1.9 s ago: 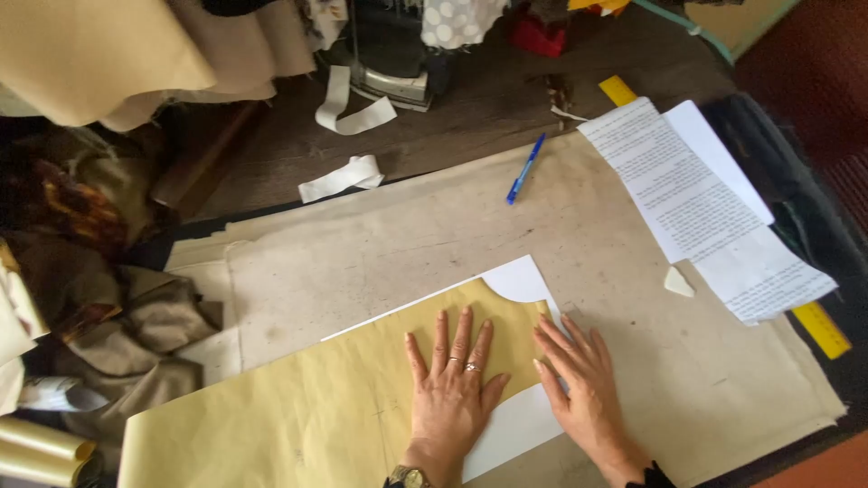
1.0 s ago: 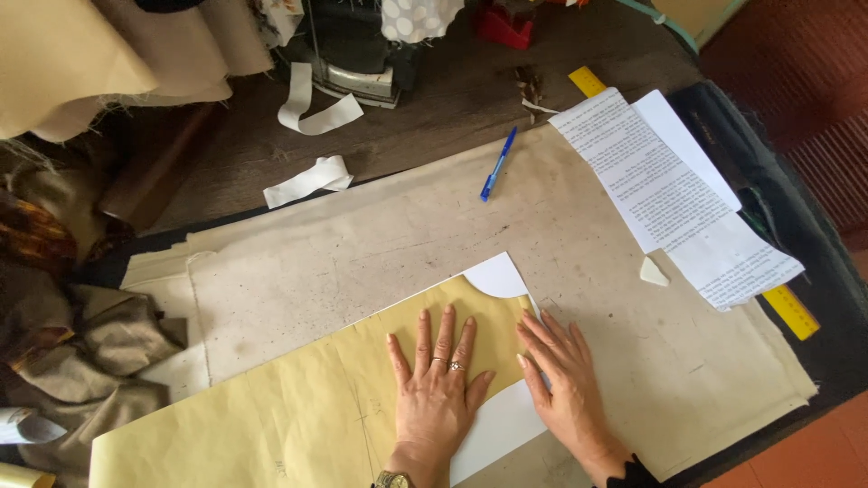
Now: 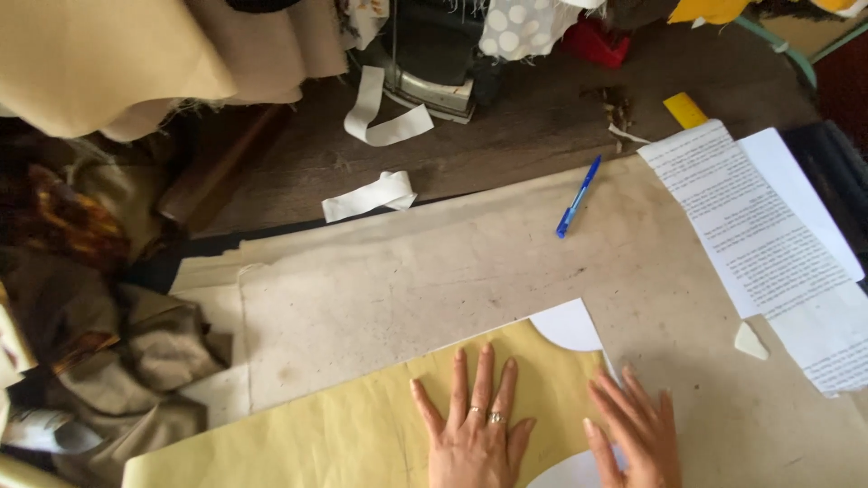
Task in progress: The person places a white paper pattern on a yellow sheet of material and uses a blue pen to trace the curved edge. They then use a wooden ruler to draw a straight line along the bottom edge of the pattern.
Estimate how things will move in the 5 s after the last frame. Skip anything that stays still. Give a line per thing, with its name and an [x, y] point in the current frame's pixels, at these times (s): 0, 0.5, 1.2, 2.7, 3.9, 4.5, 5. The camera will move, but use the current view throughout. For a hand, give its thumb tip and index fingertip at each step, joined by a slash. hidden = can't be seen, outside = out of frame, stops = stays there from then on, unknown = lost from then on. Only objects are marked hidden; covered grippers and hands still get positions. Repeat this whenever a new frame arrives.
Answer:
yellow paper pattern: [366, 434] [398, 411] [396, 408] [348, 442] [354, 425] stops
left hand: [536, 419]/[515, 359] [531, 399]/[515, 349] [530, 400]/[515, 349] [507, 426]/[471, 366] stops
right hand: [590, 424]/[589, 391] [514, 387]/[509, 344] [519, 380]/[511, 340] [499, 392]/[506, 343] stops

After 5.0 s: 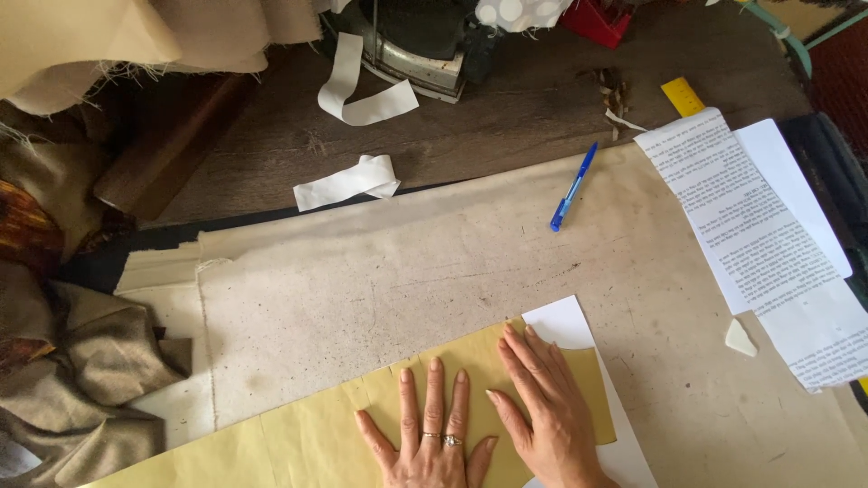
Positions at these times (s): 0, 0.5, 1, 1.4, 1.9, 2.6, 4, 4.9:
yellow paper pattern: [332, 441] [334, 438] [338, 434] [337, 436] [334, 439] [324, 452] [296, 462] [289, 461]
left hand: [499, 429]/[464, 372] [500, 429]/[464, 370] [502, 429]/[466, 370] [500, 430]/[466, 371] [501, 430]/[465, 370] [503, 427]/[463, 371] [441, 450]/[401, 392] [442, 449]/[399, 393]

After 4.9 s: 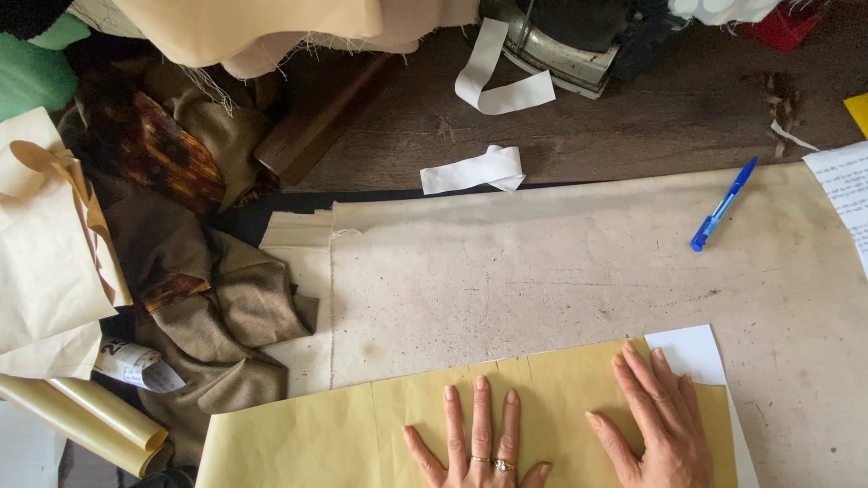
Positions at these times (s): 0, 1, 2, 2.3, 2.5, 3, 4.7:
dark wooden block: [325, 117] [325, 117] [325, 117] [325, 117] [325, 117] [338, 96] outside
yellow paper pattern: [396, 434] [452, 428] stops
left hand: [553, 459]/[513, 392] [567, 471]/[533, 392] [515, 418]/[558, 396] [443, 239]/[402, 211] [358, 128]/[322, 79] [355, 118]/[300, 86] outside/[465, 464]
right hand: [592, 418]/[617, 362] [588, 415]/[624, 359] [577, 430]/[629, 360] [578, 433]/[628, 363] [573, 432]/[627, 359] [575, 430]/[629, 357] [616, 422]/[631, 367]

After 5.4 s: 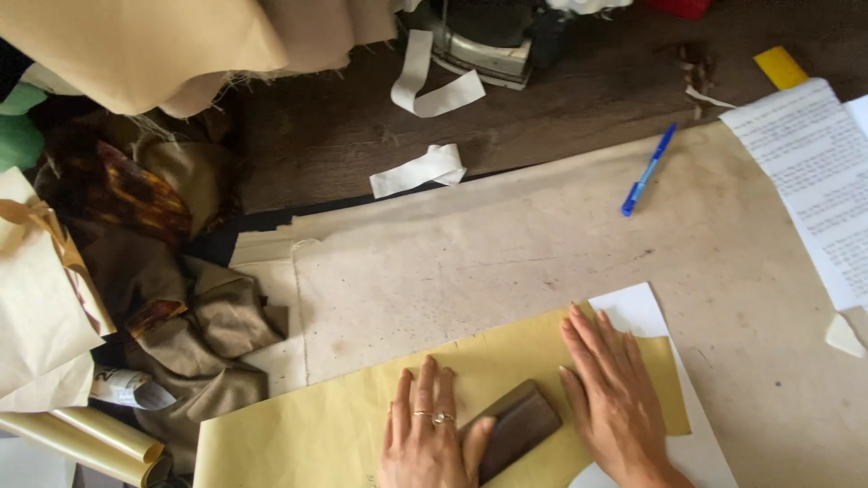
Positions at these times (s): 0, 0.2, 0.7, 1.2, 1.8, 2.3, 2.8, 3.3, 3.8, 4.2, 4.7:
blue pen: [648, 169] [648, 169] [648, 169] [648, 169] [648, 169] [648, 169] [648, 169] [648, 169] [648, 169] [648, 169] [703, 178]
left hand: [491, 416]/[447, 368] [438, 388]/[424, 369] [420, 379]/[405, 358] [403, 384]/[390, 374] [399, 391]/[388, 376] [428, 421]/[411, 389] [536, 431]/[528, 394] [573, 369]/[574, 331] [588, 379]/[594, 332] [602, 408]/[598, 335] [604, 405]/[600, 333]
right hand: [561, 375]/[562, 324] [562, 374]/[562, 325] [560, 372]/[560, 322] [561, 369]/[560, 321] [561, 370]/[561, 322] [561, 369]/[562, 322] [562, 365]/[561, 322] [574, 360]/[576, 316] [606, 364]/[601, 315] [685, 218]/[659, 174] [661, 186]/[672, 180]

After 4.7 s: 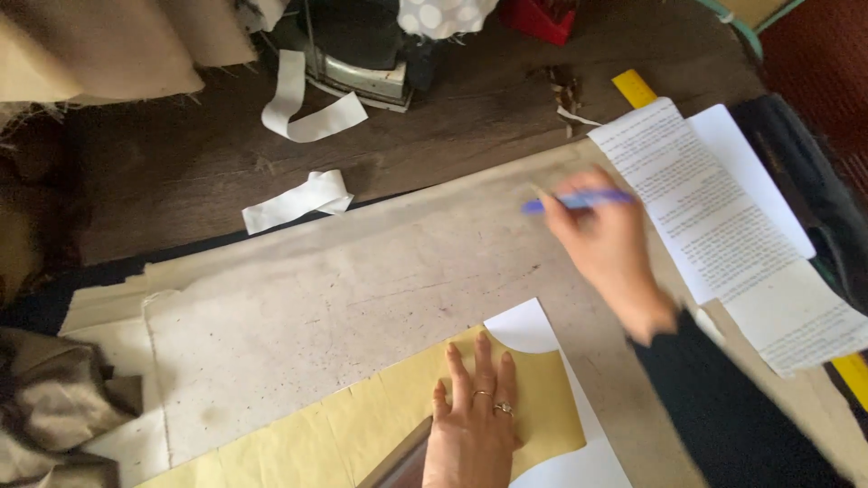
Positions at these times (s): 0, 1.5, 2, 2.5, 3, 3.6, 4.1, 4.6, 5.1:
blue pen: [579, 201] [563, 347] [560, 346] [566, 350] [568, 351] [562, 346] [564, 347] [570, 350] [574, 348]
left hand: [520, 429]/[508, 357] [513, 428]/[513, 358] [512, 428]/[514, 358] [513, 428]/[516, 359] [513, 428]/[516, 359] [511, 430]/[516, 361] [509, 427]/[518, 361] [511, 426]/[521, 359] [515, 426]/[526, 361]
right hand: [544, 209]/[553, 203] [528, 346]/[524, 335] [526, 342]/[522, 333] [532, 345]/[529, 336] [534, 347]/[530, 338] [527, 342]/[523, 333] [529, 345]/[528, 335] [535, 348]/[530, 340] [540, 348]/[534, 342]

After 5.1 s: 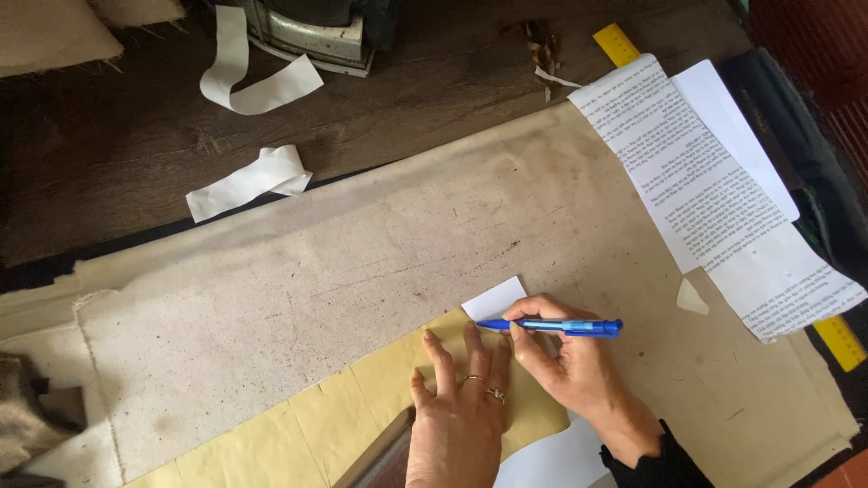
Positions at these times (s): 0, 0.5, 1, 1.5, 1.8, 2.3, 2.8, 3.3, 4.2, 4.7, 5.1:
blue pen: [549, 325] [543, 320] [559, 322] [587, 328] [574, 323] [552, 319] [554, 320] [555, 316] [568, 316] [570, 316] [562, 315]
left hand: [492, 405]/[502, 339] [489, 409]/[506, 342] [493, 410]/[506, 343] [510, 415]/[507, 349] [506, 413]/[515, 359] [504, 423]/[527, 356] [505, 424]/[529, 356] [508, 422]/[530, 356] [507, 423]/[532, 359] [511, 429]/[543, 364] [510, 427]/[542, 362]
right hand: [513, 327]/[507, 321] [504, 324]/[500, 318] [522, 328]/[518, 325] [550, 330]/[542, 321] [537, 328]/[527, 323] [518, 325]/[511, 321] [519, 327]/[515, 324] [519, 325]/[514, 322] [532, 326]/[528, 324] [535, 328]/[531, 324] [528, 326]/[524, 325]

